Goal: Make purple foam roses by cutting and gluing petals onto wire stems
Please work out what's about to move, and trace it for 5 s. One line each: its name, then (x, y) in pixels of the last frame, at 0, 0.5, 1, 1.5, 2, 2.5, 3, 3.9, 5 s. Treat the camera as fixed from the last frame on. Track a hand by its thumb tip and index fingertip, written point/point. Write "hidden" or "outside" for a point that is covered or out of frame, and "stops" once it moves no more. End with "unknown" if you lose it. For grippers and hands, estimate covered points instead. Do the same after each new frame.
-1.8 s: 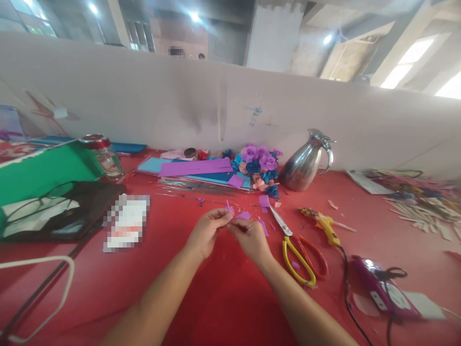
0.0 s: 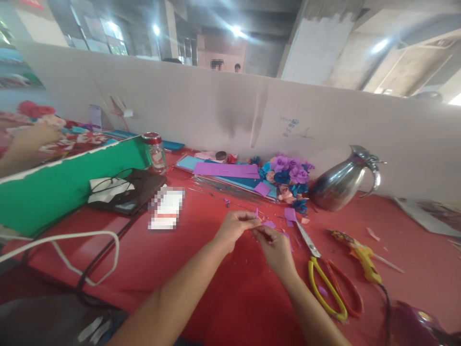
wire stem with purple foam bud: (257, 214) (258, 212) (257, 210) (251, 205) (252, 206) (257, 206) (258, 211) stops
purple foam petal: hidden hidden hidden hidden hidden (285, 225) (276, 222) (277, 226) (277, 228)
left hand: (263, 222)/(259, 222) (262, 222)/(257, 221) (260, 221)/(257, 220) (258, 217)/(254, 213) (249, 209)/(247, 211) (266, 218)/(261, 216) (278, 226)/(271, 226) (279, 232)/(271, 223) (278, 231)/(271, 224)
right hand: (255, 230)/(249, 229) (254, 231)/(248, 231) (254, 232)/(248, 233) (259, 226)/(255, 234) (299, 219)/(301, 228) (286, 231)/(287, 227) (280, 229)/(279, 224) (287, 224)/(282, 225) (286, 226)/(283, 228)

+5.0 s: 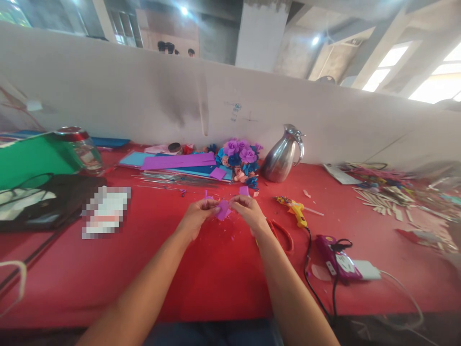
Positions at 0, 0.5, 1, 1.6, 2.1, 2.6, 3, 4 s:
yellow hot glue gun: (295, 209) (295, 209) (295, 209) (295, 209) (291, 203) (297, 201) (280, 218) (250, 234)
wire stem with purple foam bud: (206, 197) (207, 196) (208, 197) (207, 197) (217, 211) hidden hidden hidden
purple foam petal: (224, 207) (224, 207) (221, 206) (224, 206) (229, 221) (222, 230) (223, 232) (222, 228)
left hand: (223, 209)/(219, 205) (223, 210)/(220, 206) (224, 210)/(219, 204) (222, 206)/(218, 209) (228, 220)/(222, 219) (222, 230)/(220, 226) stops
right hand: (231, 204)/(229, 206) (229, 206)/(228, 203) (223, 208)/(224, 210) (231, 204)/(231, 207) (290, 204)/(296, 203) (286, 199)/(289, 197) (273, 220)/(277, 218) (249, 247)/(250, 236)

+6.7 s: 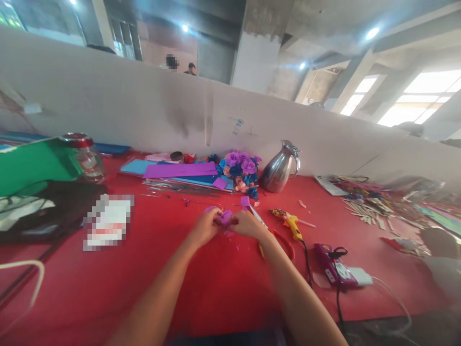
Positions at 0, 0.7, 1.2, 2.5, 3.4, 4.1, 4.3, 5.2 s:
wire stem with purple foam bud: hidden (221, 200) (221, 212) (218, 212) (216, 213) (220, 215) (219, 216) (226, 213)
left hand: (226, 227)/(223, 220) (222, 209)/(219, 211) (225, 215)/(219, 215) (227, 216)/(222, 213) (225, 216)/(222, 215) (222, 213)/(220, 214) (222, 212)/(220, 214) (227, 217)/(227, 222)
right hand: (231, 222)/(232, 225) (237, 202)/(236, 210) (235, 203)/(233, 210) (232, 205)/(229, 215) (231, 207)/(227, 214) (229, 209)/(227, 214) stops

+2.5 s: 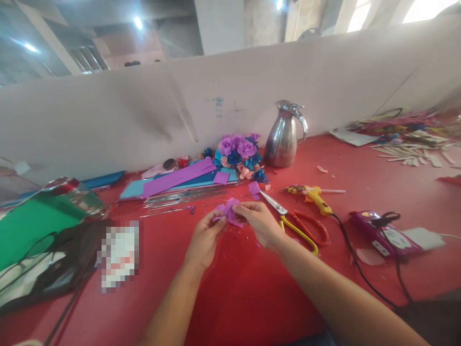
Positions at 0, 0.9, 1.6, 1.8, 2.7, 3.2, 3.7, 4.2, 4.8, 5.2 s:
wire stem with purple foam bud: (220, 217) (219, 218) (223, 220) (223, 221) (229, 216) stops
purple foam petal: (233, 205) (232, 205) (234, 206) (234, 208) (237, 207) (246, 184) stops
left hand: (231, 219)/(226, 216) (229, 219)/(226, 219) (225, 217)/(224, 218) (224, 216)/(224, 218) (232, 220)/(233, 225) (231, 219)/(233, 225) stops
right hand: (232, 206)/(233, 216) (231, 208)/(231, 217) (231, 211)/(231, 216) (230, 213)/(230, 218) (232, 213)/(234, 219) (233, 215)/(237, 219) (235, 217)/(234, 219) (231, 215)/(232, 220) stops

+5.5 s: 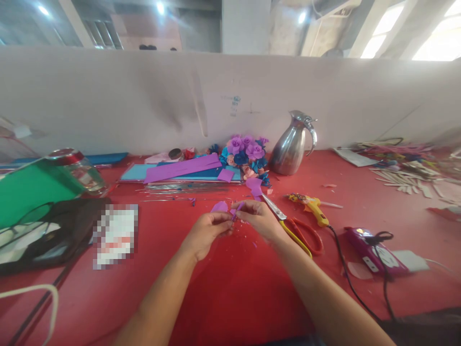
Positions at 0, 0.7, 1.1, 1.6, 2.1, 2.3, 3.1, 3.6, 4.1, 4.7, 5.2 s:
wire stem with purple foam bud: (235, 213) (228, 200) (232, 200) (222, 206) (219, 208) (218, 208) (218, 204) (222, 212) (224, 198) (224, 198) (188, 190)
left hand: (237, 224)/(234, 221) (231, 214)/(229, 214) (231, 215)/(231, 214) (227, 213)/(228, 209) (226, 213)/(222, 215) (223, 212)/(217, 215) (226, 213)/(225, 213) (222, 210)/(222, 211) (226, 210)/(224, 211) (226, 209)/(223, 211) (196, 196)/(192, 202)
right hand: (236, 214)/(233, 210) (230, 213)/(231, 208) (229, 211)/(229, 214) (228, 216)/(224, 222) (225, 220)/(223, 227) (223, 223)/(221, 219) (224, 216)/(222, 221) (246, 197)/(250, 213) (231, 210)/(234, 216) (235, 207)/(233, 213) (286, 180)/(280, 198)

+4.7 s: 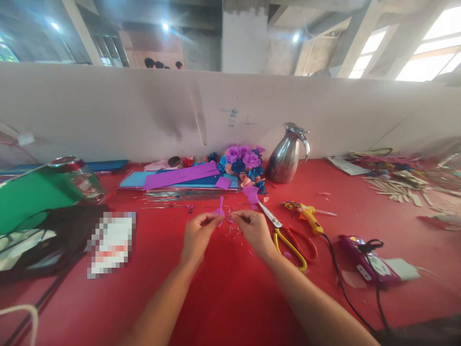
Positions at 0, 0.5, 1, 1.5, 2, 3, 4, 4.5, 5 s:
wire stem with purple foam bud: (221, 206) (186, 198) (205, 201) (199, 210) (197, 209) (203, 211) (200, 212) (182, 207) (183, 217)
purple foam petal: (250, 191) (250, 191) (250, 191) (248, 192) (240, 196) (219, 211) (219, 213) (198, 209) (196, 217)
left hand: (223, 217)/(220, 219) (194, 204)/(190, 209) (204, 208)/(201, 213) (206, 210)/(204, 218) (207, 210)/(205, 214) (219, 217)/(218, 219) (219, 213)/(215, 212) (198, 206)/(195, 210) (194, 212)/(192, 215)
right hand: (232, 215)/(230, 220) (281, 189)/(275, 206) (259, 195)/(255, 188) (256, 186)/(254, 185) unknown

